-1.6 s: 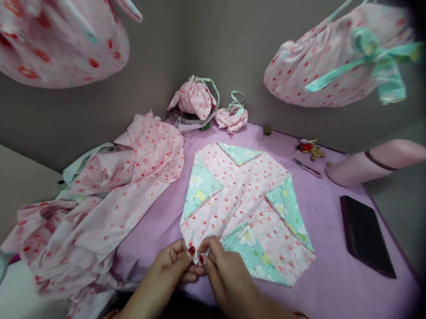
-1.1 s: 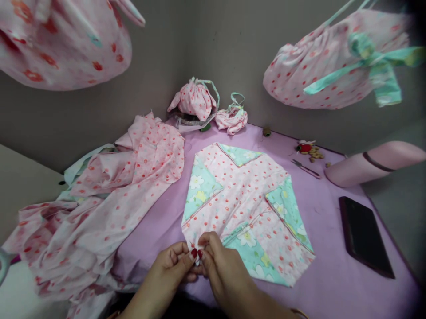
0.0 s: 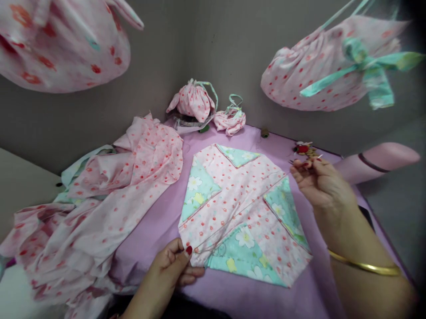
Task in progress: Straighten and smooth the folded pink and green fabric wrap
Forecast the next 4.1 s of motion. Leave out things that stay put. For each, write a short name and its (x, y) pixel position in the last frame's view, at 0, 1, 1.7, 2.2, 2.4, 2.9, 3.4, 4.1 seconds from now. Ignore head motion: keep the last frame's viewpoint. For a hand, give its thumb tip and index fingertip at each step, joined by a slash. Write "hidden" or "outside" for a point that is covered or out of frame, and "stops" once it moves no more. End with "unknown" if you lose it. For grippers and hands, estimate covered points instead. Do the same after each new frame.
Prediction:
sewing needle with thread: (305, 162) (261, 195) (197, 256) (197, 256) (197, 256) (196, 257) (196, 257) (196, 250)
left hand: (199, 248)/(195, 245) (194, 242)/(192, 247) (199, 248)/(192, 248) (199, 250)/(193, 250) (200, 251)/(192, 254) (199, 249)/(198, 248) (200, 252)/(194, 256) (199, 251)/(195, 256)
right hand: (311, 159)/(316, 159) (263, 188)/(259, 186) (202, 257)/(198, 267) (204, 258)/(201, 269) (203, 258)/(198, 267) (202, 258)/(194, 264) (202, 255)/(198, 255) (202, 248)/(196, 255)

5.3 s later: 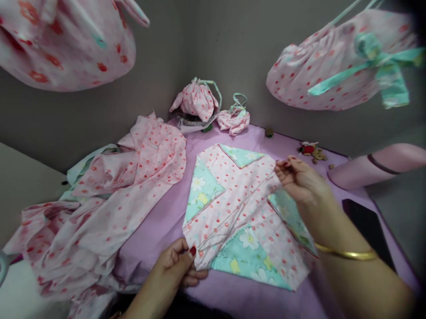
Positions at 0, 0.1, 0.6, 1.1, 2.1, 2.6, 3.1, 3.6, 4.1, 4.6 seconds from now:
sewing needle with thread: (285, 162) (305, 151) (368, 133) (218, 239) (199, 254) (198, 254) (199, 254) (197, 252) (195, 249) (202, 226)
right hand: (287, 158)/(292, 159) (313, 147)/(315, 148) (366, 134)/(373, 134) (220, 239)/(219, 249) (203, 255)/(200, 265) (202, 254)/(198, 262) (203, 253)/(199, 261) (202, 248)/(198, 251) (200, 247)/(197, 251) (203, 224)/(202, 229)

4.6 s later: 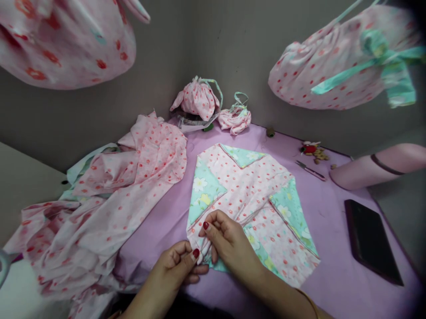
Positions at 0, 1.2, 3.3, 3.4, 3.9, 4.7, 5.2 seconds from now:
pink and green fabric wrap: (248, 209) (248, 210) (250, 205) (251, 209) (264, 225) (252, 208) (251, 189)
sewing needle with thread: (203, 227) (254, 175) hidden hidden hidden hidden hidden
left hand: (203, 250)/(202, 257) (201, 245)/(200, 247) (204, 169)/(197, 173) (203, 170)/(196, 176) (207, 203)/(193, 206) (246, 159)/(238, 160) (220, 149)/(214, 146)
right hand: (204, 225)/(203, 230) (254, 170)/(258, 170) (324, 236)/(316, 248) (310, 264)/(301, 247) (341, 294)/(332, 268) (305, 192)/(303, 193) (318, 178)/(317, 175)

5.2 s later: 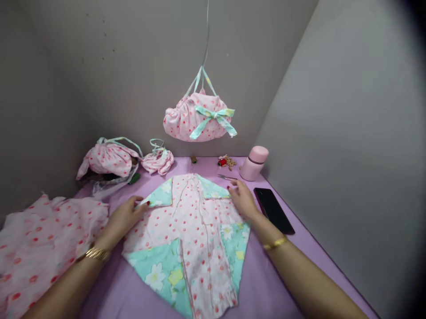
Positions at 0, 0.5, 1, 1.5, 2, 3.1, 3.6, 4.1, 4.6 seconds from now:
pink and green fabric wrap: (190, 223) (190, 229) (192, 232) (193, 234) (192, 227) (192, 228) (190, 226) (192, 229) (195, 231)
right hand: (229, 188)/(229, 184) (251, 257)/(251, 244) (238, 286)/(242, 264) (251, 281)/(245, 268) (232, 288)/(233, 253) (218, 263)/(216, 236) outside/(169, 273) outside/(169, 277) outside/(170, 288)

